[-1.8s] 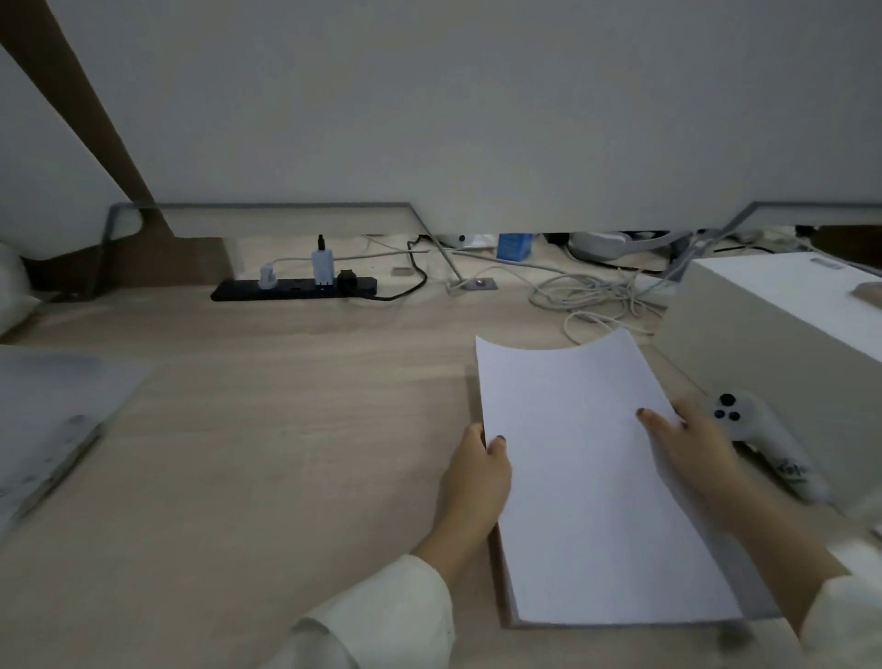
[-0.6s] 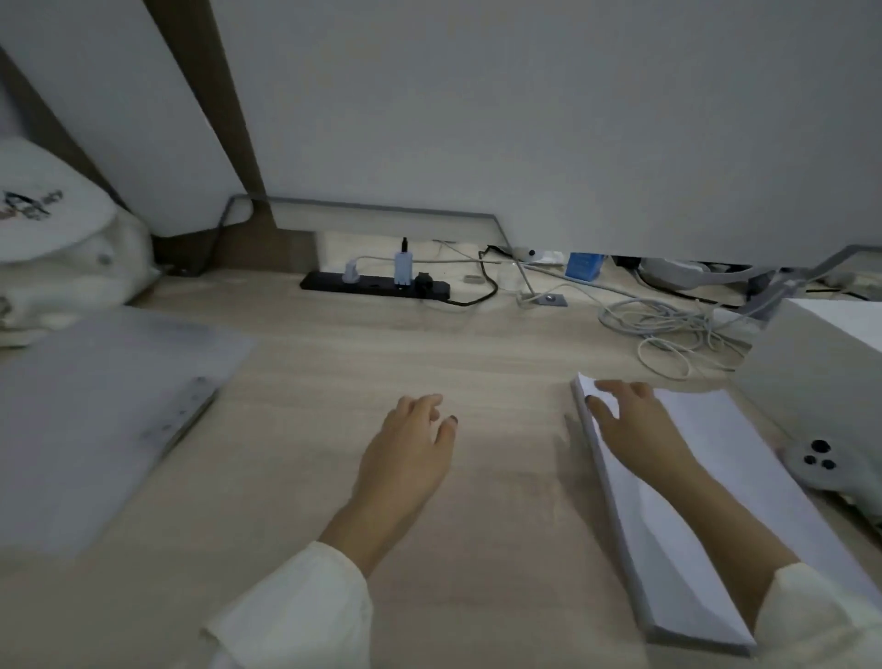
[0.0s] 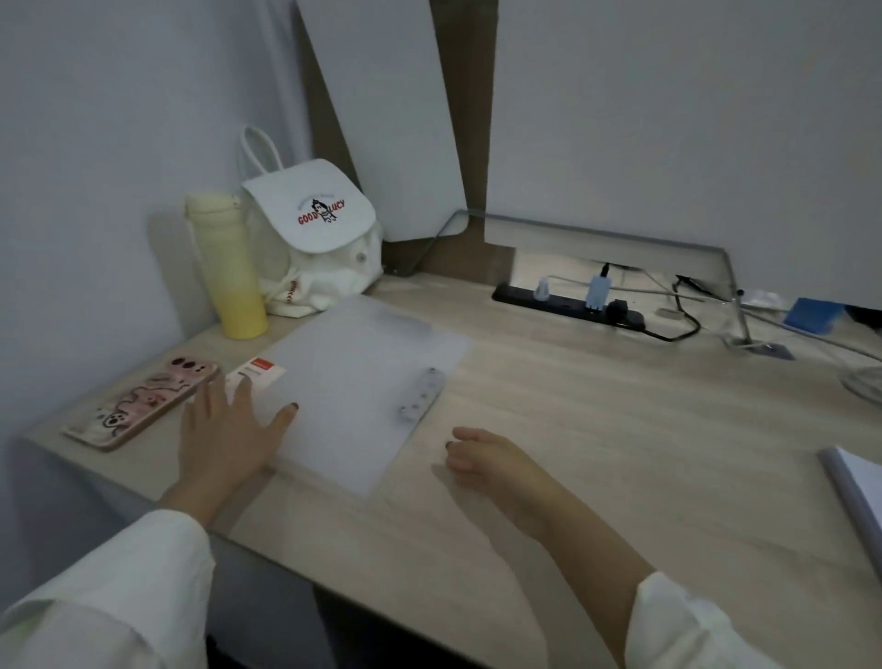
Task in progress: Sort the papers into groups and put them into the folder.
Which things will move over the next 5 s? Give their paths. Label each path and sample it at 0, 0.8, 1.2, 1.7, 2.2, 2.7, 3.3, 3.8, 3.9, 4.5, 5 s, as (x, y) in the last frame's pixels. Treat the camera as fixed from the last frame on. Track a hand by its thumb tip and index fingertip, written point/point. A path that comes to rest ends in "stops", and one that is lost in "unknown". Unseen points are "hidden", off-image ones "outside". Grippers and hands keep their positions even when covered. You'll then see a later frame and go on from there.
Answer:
translucent folder with metal clips: (345, 386) (474, 421) (642, 499) (680, 456) (557, 469) (540, 472) (551, 470) (553, 467) (551, 466) (553, 462) (560, 462)
left hand: (292, 402)/(244, 374) (393, 451)/(366, 430) (561, 514)/(544, 458) (619, 485)/(626, 504) (388, 345)/(397, 370) (367, 404)/(392, 402) (380, 370)/(391, 399) (409, 359)/(409, 381) (410, 367)/(408, 388) (616, 441)/(586, 403) (607, 434)/(586, 414)
right hand: (446, 450)/(451, 438) (561, 479)/(556, 450) (765, 595)/(750, 550) (835, 430)/(763, 386) (524, 458)/(517, 423) (534, 447)/(524, 413) (540, 452)/(525, 412) (541, 451)/(524, 411) (541, 450)/(522, 411) (633, 411)/(637, 379) (633, 403)/(624, 380)

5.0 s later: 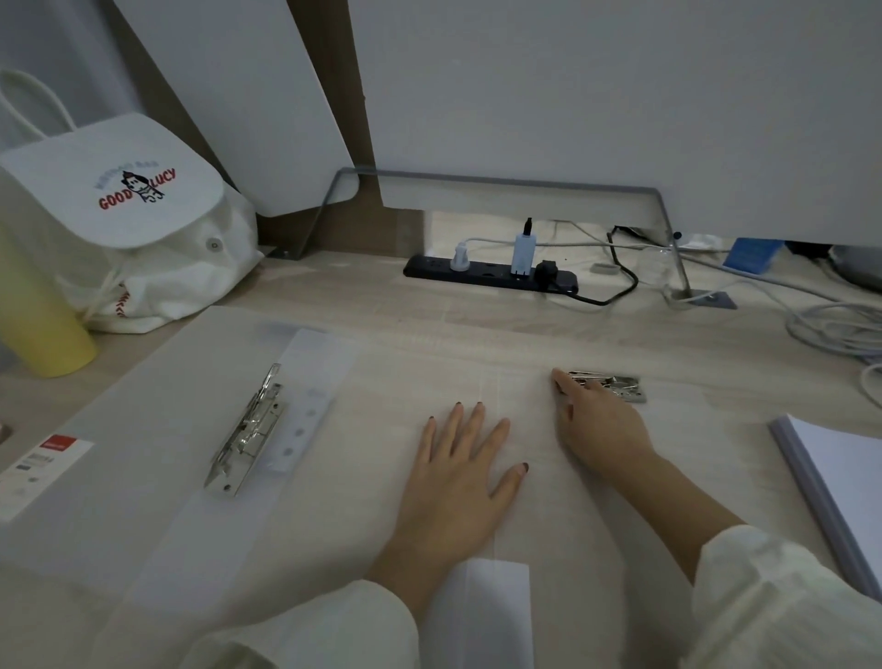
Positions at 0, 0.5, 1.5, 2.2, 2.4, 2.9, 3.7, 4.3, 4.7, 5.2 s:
thick stack of white paper: (841, 497) (841, 497) (841, 497) outside outside outside outside outside outside outside
translucent folder with metal clips: (482, 483) (480, 484) (447, 488) stops
left hand: (527, 454)/(510, 417) (523, 467)/(507, 400) (732, 534)/(713, 481) outside outside outside outside outside outside outside
right hand: (564, 395)/(554, 364) (637, 388)/(641, 345) (881, 540)/(872, 498) outside/(871, 493) outside outside outside outside outside outside

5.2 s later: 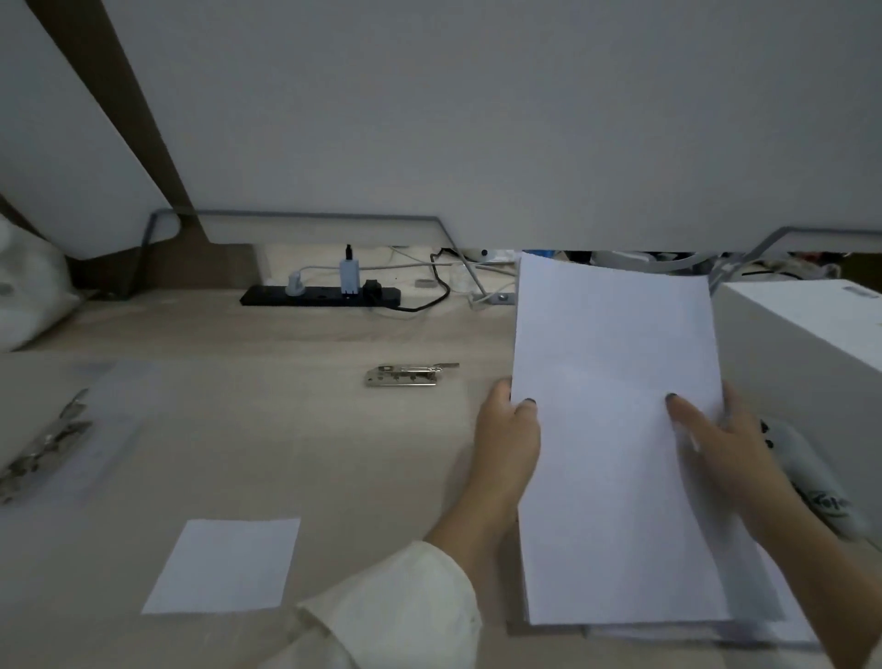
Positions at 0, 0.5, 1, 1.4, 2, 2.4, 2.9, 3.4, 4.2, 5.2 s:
sheaf of white paper: (623, 441) (390, 499) (380, 503) (389, 491) (389, 491) (389, 492) (403, 494) (398, 485) (380, 470) (386, 493)
left hand: (525, 405)/(548, 388) (297, 455)/(303, 441) (293, 451)/(296, 454) (299, 452)/(277, 455) (292, 452)/(282, 460) (288, 448)/(284, 438) (372, 435)/(362, 404) (365, 440)/(366, 394) (362, 437)/(363, 390) (368, 448)/(365, 411)
right hand: (667, 394)/(683, 376) (483, 448)/(476, 466) (471, 458)/(459, 476) (477, 437)/(476, 446) (473, 441)/(479, 440) (473, 441)/(484, 435) (465, 434)/(458, 430) (443, 371)/(435, 364) (392, 387)/(362, 351) (503, 410)/(484, 397)

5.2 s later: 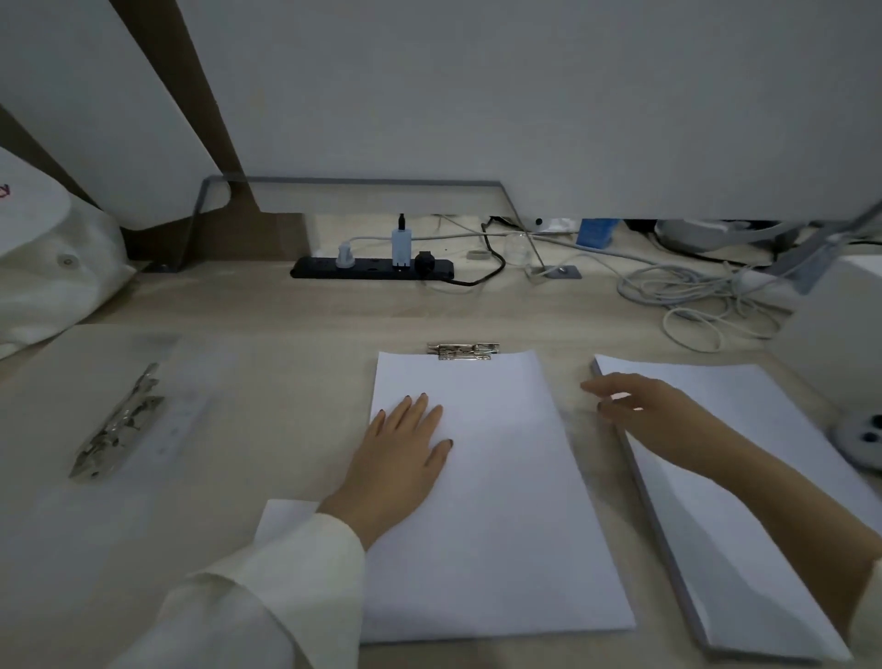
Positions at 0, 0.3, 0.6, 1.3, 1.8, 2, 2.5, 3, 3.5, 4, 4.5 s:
thick stack of white paper: (744, 490) (744, 490) (744, 490) (797, 503) (802, 502) (804, 503) (809, 503) (808, 507) stops
left hand: (450, 435)/(441, 394) (570, 458)/(568, 428) (646, 479)/(667, 483) (712, 457)/(678, 419) (709, 460)/(678, 419) (708, 460)/(676, 418) (708, 461)/(677, 420) (676, 469)/(646, 417) (720, 452)/(685, 428) (668, 458)/(683, 480) (696, 472)/(684, 443)
right hand: (598, 400)/(574, 386) (686, 456)/(661, 452) (685, 454)/(658, 441) (704, 442)/(681, 456) (711, 440)/(697, 459) (712, 439)/(698, 459) (712, 441)/(700, 459) (720, 456)/(741, 502) (719, 448)/(691, 485) (710, 452)/(671, 446) (700, 445)/(680, 457)

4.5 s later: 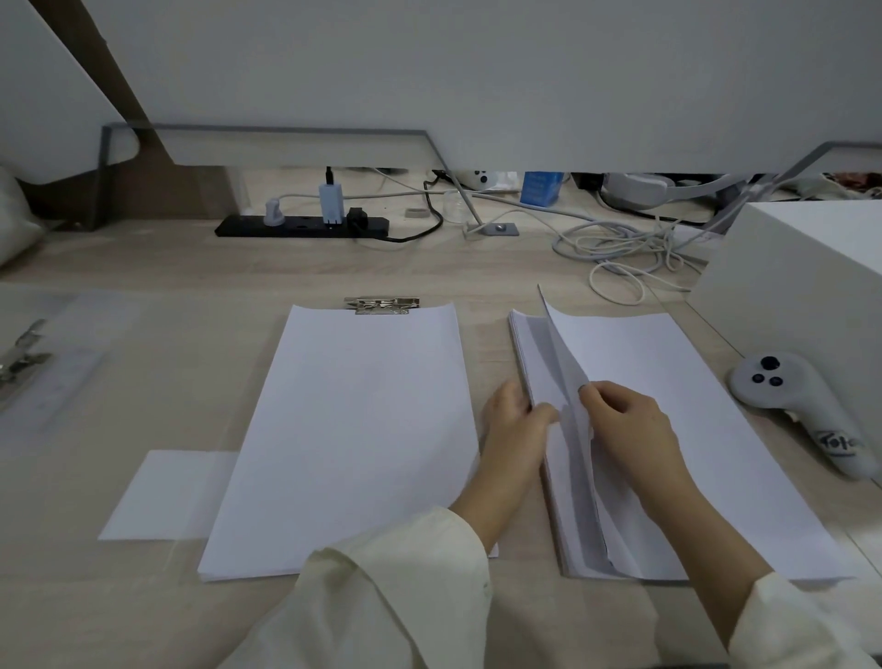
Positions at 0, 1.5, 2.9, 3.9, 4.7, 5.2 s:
thick stack of white paper: (668, 441) (664, 440) (597, 516) stops
sheaf of white paper: (668, 428) (668, 434) (672, 434) (419, 295) (154, 395) (149, 413)
left hand: (569, 409)/(567, 384) (569, 414)/(574, 369) (574, 402)/(534, 357) (292, 283)/(307, 250) outside outside
right hand: (585, 385)/(567, 399) (562, 390)/(557, 383) (588, 386)/(576, 405) (519, 261)/(495, 256) (207, 364)/(212, 360) (184, 373)/(212, 363)

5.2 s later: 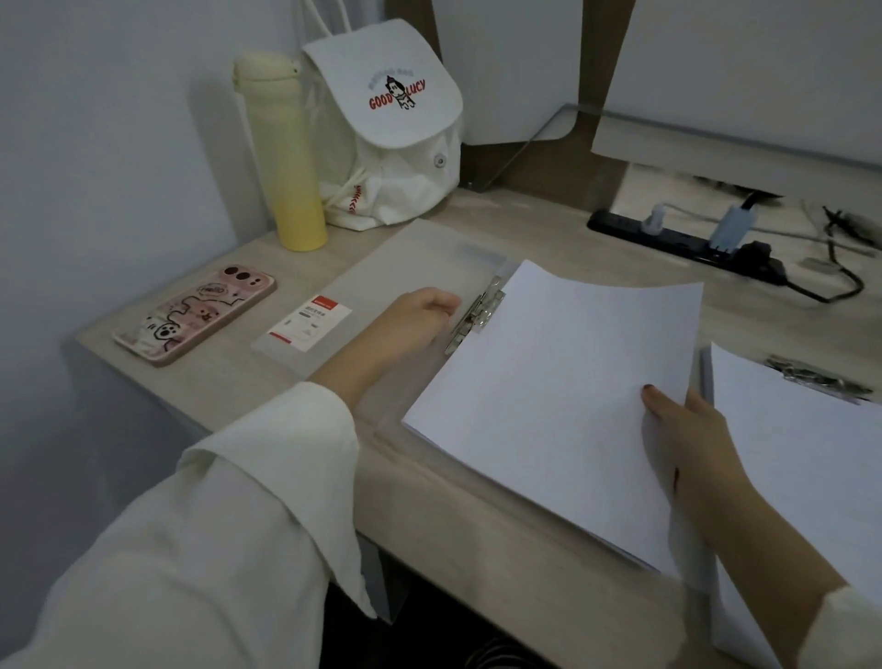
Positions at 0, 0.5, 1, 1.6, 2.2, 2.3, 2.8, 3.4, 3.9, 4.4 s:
translucent folder with metal clips: (661, 448) (670, 453) (670, 453) (670, 456) (672, 452) (671, 453) (673, 453) (677, 453) (690, 464) outside
sheaf of white paper: (572, 400) (568, 402) (564, 403) (565, 405) (567, 404) (566, 404) (568, 406) (559, 404) (592, 386) outside
left hand: (443, 314)/(461, 303) (485, 291)/(503, 277) (500, 267)/(510, 285) (470, 286)/(464, 297) (477, 285)/(460, 325) (483, 284)/(464, 325) (465, 344)/(462, 356) (453, 354)/(463, 359) (530, 292)/(549, 288) outside
right hand: (642, 385)/(643, 377) (644, 394)/(642, 383) (644, 393)/(641, 386) (643, 395)/(639, 387) (647, 391)/(644, 385) (646, 391)/(645, 385) (648, 394)/(647, 387) (642, 393)/(657, 388) (635, 422)/(633, 412) outside

